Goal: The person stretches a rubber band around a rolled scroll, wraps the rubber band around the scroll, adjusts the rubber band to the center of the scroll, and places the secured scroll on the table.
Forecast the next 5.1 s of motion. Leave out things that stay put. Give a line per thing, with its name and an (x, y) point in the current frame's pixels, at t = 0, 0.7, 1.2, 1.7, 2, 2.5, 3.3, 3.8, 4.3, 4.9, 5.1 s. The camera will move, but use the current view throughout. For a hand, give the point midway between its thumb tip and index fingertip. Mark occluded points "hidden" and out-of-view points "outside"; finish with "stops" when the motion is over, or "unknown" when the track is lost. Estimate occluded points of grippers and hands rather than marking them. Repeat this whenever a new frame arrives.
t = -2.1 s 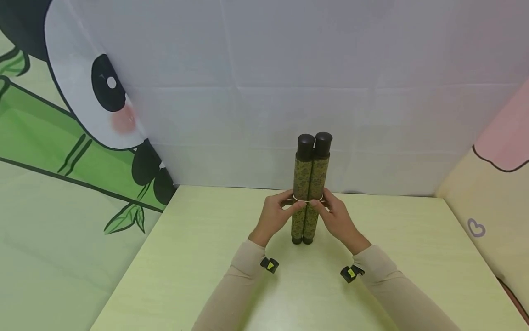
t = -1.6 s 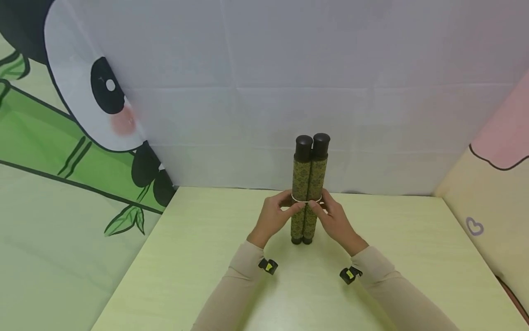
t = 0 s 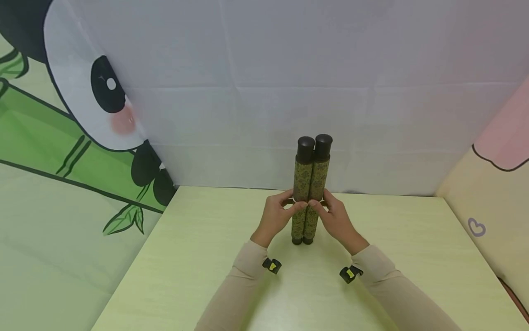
thin white rubber band: (308, 203) (308, 206) (307, 206) (307, 208) (307, 208) (306, 209) (306, 212) stops
left hand: (299, 196) (297, 201) (297, 199) (298, 197) (298, 199) (296, 201) (296, 206) (296, 206) (297, 197) (296, 206) (296, 207)

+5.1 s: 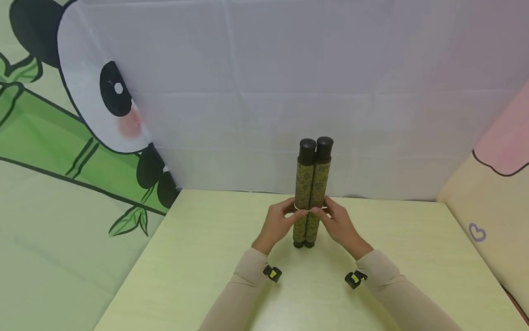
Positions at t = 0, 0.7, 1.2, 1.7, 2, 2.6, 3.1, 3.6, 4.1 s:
rolled green scroll with black ends: (309, 200) (309, 199) (310, 195) (312, 195) (314, 198) (313, 201) (316, 206) (310, 204) (307, 210)
right hand: (305, 202) (305, 204) (309, 206) (312, 205) (313, 211) (314, 216) (318, 229) (329, 247) (348, 244)

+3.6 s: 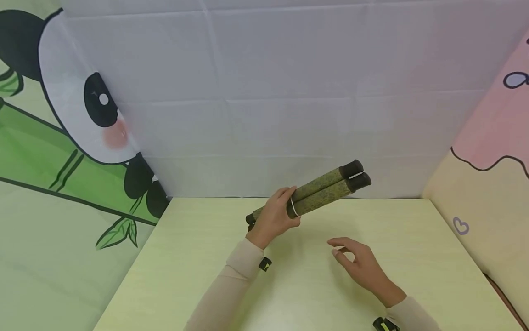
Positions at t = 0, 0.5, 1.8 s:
rolled green scroll with black ends: (301, 203) (298, 210) (297, 214)
left hand: (291, 203) (288, 211) (288, 214)
right hand: (322, 244) (339, 240) (343, 236)

